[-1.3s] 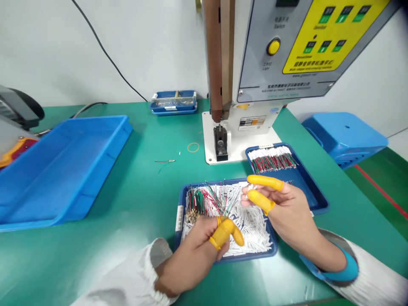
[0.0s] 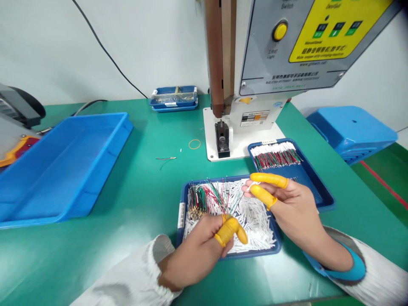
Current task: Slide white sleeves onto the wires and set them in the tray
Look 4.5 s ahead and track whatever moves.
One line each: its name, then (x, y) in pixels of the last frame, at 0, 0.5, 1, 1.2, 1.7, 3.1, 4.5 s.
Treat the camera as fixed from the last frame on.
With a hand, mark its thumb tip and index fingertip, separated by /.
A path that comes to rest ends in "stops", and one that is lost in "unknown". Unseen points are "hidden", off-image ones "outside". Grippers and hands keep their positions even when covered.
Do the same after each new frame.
left hand: (228, 236)/(225, 253) (226, 241)/(226, 254) (224, 243)/(225, 253) (223, 243)/(225, 255) (237, 221)/(229, 249) (227, 234)/(228, 229) (235, 223)/(226, 237)
right hand: (252, 190)/(252, 178) (249, 191)/(250, 181) (249, 194)/(251, 184) (251, 193)/(252, 180) (253, 187)/(251, 173) (260, 183)/(254, 173) (259, 186)/(250, 180)

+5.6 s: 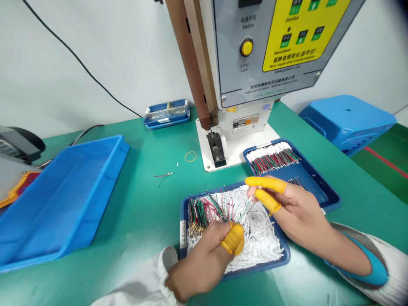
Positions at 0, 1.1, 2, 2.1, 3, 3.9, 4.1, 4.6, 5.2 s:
red, green and black wire set: (237, 216) (246, 229) (248, 228) (247, 228) (247, 227) (244, 220) (247, 225) (244, 229) (241, 225)
small bunch of white sleeves: (252, 196) (252, 203) (250, 206) (250, 206) (250, 209) (243, 223) (244, 230) (241, 233) (237, 227)
left hand: (243, 239)/(233, 252) (246, 249)/(232, 262) (249, 248)/(235, 264) (251, 248)/(236, 266) (255, 248)/(236, 264) (248, 240)/(242, 262) (239, 240)/(239, 251) (241, 245)/(243, 249) (229, 246)/(235, 241)
right hand: (259, 194)/(246, 189) (256, 204)/(246, 195) (254, 204)/(248, 213) (255, 203)/(249, 215) (253, 205)/(245, 206) (244, 224)/(240, 215) (244, 225)/(245, 221) (242, 232)/(243, 227) (244, 228)/(243, 223)

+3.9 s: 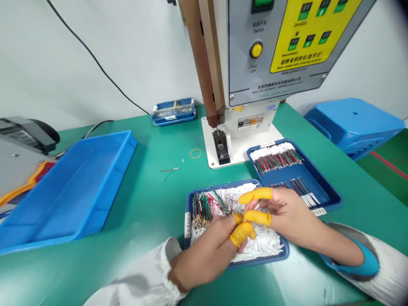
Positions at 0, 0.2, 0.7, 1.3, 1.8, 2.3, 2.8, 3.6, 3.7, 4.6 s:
red, green and black wire set: (246, 214) (250, 219) (246, 222) (244, 219) (261, 224) (259, 223) (246, 214) (246, 217) (246, 218) (246, 223)
small bunch of white sleeves: (245, 216) (246, 223) (243, 226) (239, 220) (245, 224) (247, 224) (240, 218) (241, 221) (241, 222) (238, 227)
left hand: (249, 233)/(243, 253) (241, 232)/(241, 243) (243, 237)/(244, 241) (231, 238)/(237, 234) (225, 240)/(240, 225) (224, 241)/(236, 241) (222, 243)/(228, 247) (225, 244)/(237, 234) (226, 246)/(239, 237) (233, 240)/(242, 231)
right hand: (246, 217)/(243, 209) (246, 218)/(248, 214) (245, 224)/(245, 220) (247, 221)/(246, 216) (247, 226)/(244, 221) (248, 232)/(243, 227) (246, 218)/(243, 207) (243, 225)/(249, 226) (241, 228)/(250, 232) (246, 225)/(247, 229)

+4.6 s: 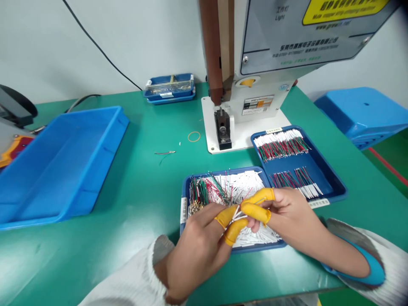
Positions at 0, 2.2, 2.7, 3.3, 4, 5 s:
red, green and black wire set: hidden hidden (230, 201) (229, 191) (240, 226) (246, 238)
left hand: (231, 226)/(241, 219) (199, 189)/(212, 193) (224, 220)/(221, 220) (218, 203)/(217, 211) (236, 241)/(233, 265) (230, 256)/(215, 273)
right hand: (246, 212)/(247, 217) (300, 171)/(299, 155) (249, 206)/(245, 210) (244, 199)/(253, 201) (249, 239)/(263, 256) (284, 175)/(288, 208)

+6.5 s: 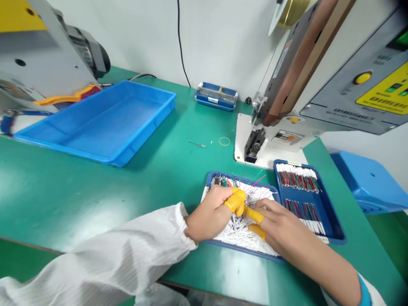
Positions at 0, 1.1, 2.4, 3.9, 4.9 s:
red, green and black wire set: (251, 186) (256, 205) (257, 202) (254, 206) (254, 204)
left hand: (238, 201)/(235, 216) (257, 219)/(247, 238) (256, 217)/(246, 233) (249, 219)/(245, 234) (251, 215)/(245, 234)
right hand: (250, 226)/(239, 219) (284, 193)/(296, 183) (283, 193)/(294, 183) stops

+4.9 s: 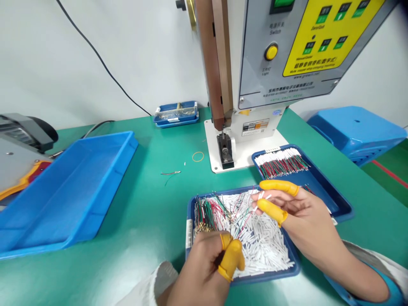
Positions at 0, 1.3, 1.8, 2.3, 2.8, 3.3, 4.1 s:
red, green and black wire set: (239, 226) (238, 230) (252, 240) (252, 239) stops
small bunch of white sleeves: (261, 199) (262, 214) (270, 214) (273, 216) (273, 212) (272, 214) (271, 215)
left hand: (236, 246)/(241, 270) (245, 240)/(253, 260) (250, 261)/(254, 290) (245, 254)/(244, 290) (246, 254)/(242, 291) stops
right hand: (259, 206)/(265, 190) (261, 220)/(263, 205) (261, 222)/(266, 207) (260, 224)/(264, 218) (263, 220)/(267, 211) (260, 221)/(265, 214) (262, 224)/(267, 211)

